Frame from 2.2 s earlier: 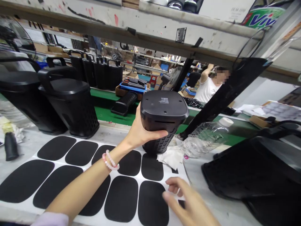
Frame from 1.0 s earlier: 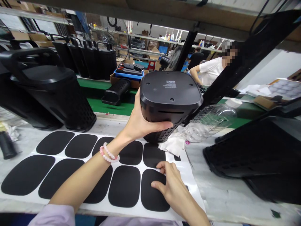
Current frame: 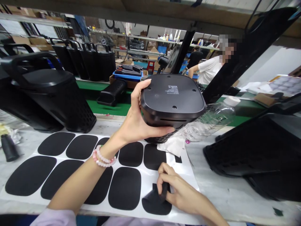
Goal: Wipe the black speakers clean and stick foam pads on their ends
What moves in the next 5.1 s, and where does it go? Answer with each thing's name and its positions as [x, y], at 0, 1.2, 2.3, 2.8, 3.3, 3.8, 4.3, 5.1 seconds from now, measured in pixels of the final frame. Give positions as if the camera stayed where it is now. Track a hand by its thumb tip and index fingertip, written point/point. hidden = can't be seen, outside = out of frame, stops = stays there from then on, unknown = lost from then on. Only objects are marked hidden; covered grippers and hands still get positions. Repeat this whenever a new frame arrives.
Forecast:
black Merkury speaker: [169, 109] [178, 133] [188, 139] [172, 136] [177, 136] stops
black foam pad with cutout: [157, 200] [252, 152] outside [220, 146] [205, 142] [203, 143] [204, 144] [201, 143]
left hand: [173, 132]/[151, 82] [177, 161]/[172, 103] [178, 157]/[174, 104] [178, 162]/[176, 106] [180, 162]/[175, 107] [177, 161]/[174, 106] stops
right hand: [168, 193]/[160, 194] [264, 148]/[252, 138] outside [240, 152]/[244, 147] [221, 149]/[231, 143] [221, 150]/[230, 144] [219, 148]/[228, 145] [218, 149]/[226, 146]

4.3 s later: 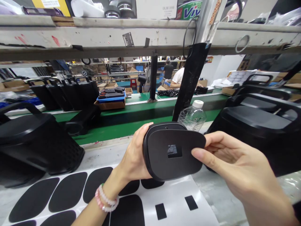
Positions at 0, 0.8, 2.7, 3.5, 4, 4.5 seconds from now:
black Merkury speaker: [158, 151] [158, 152] [143, 136] [141, 127] [136, 143] [131, 144]
black foam pad with cutout: [177, 154] [175, 153] [144, 132] hidden hidden hidden
white cloth: hidden hidden [168, 156] [168, 156] [163, 153] [144, 131]
left hand: [167, 176]/[146, 127] [167, 174]/[147, 127] [152, 153]/[115, 112] [102, 131]/[107, 120] [112, 143]/[112, 141] [108, 141]/[113, 140]
right hand: [190, 153]/[198, 147] [190, 154]/[198, 148] [186, 133]/[180, 121] [166, 127]/[172, 124] [164, 152]/[165, 154] [136, 148]/[128, 140]

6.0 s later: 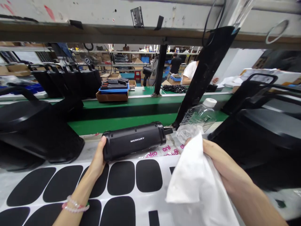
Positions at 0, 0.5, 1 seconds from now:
white cloth: [198, 185] [184, 187] [183, 186]
right hand: [190, 138]/[188, 146] [184, 150]/[183, 144] [180, 169]/[181, 171]

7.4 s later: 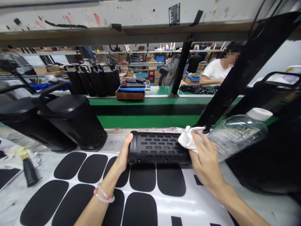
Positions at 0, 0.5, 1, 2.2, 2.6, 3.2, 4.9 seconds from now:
black Merkury speaker: [161, 148] [160, 149] [161, 146] [165, 138] [159, 144] [159, 143] [160, 148]
white cloth: [190, 138] [176, 156] [238, 126] [221, 117] [188, 130] [144, 142] hidden
left hand: [131, 132]/[140, 134] [130, 133]/[136, 131] [129, 132]/[136, 133] [122, 131]/[133, 129] [127, 131]/[129, 126] [128, 132]/[130, 128] [131, 151]/[131, 131]
right hand: [187, 148]/[186, 131] [188, 180]/[176, 168] [216, 127]/[212, 134] [232, 116]/[227, 131] [195, 123]/[192, 131] [139, 152]/[135, 145] unknown

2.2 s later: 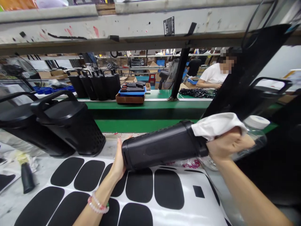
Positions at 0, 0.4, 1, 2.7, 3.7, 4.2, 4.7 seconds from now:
black Merkury speaker: [162, 146] [156, 151] [156, 150] [157, 156] [162, 155] [156, 153] [156, 153]
white cloth: [217, 126] [186, 138] [141, 150] hidden [156, 147] [211, 172] [175, 143]
left hand: [119, 137]/[131, 135] [125, 137]/[127, 132] [125, 138]/[128, 134] [128, 159]/[129, 137] [132, 164]/[129, 138] [129, 155]/[128, 134] [127, 153]/[128, 136]
right hand: [228, 125]/[224, 140] [192, 131]/[189, 139] [135, 159]/[132, 152] unknown

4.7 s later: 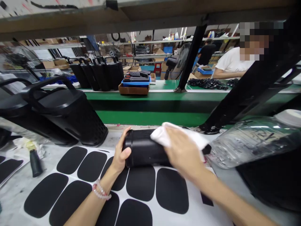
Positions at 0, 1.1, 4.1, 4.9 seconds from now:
black Merkury speaker: [159, 148] [160, 150] [168, 149] [168, 151]
white cloth: [181, 138] [184, 136] [208, 149] [193, 134]
left hand: [129, 147]/[130, 128] [143, 155]/[139, 134] [145, 165]/[135, 130] [142, 166]/[138, 133]
right hand: [167, 143]/[161, 130] [185, 144]/[182, 132] [210, 153]/[209, 136] [189, 139]/[185, 125]

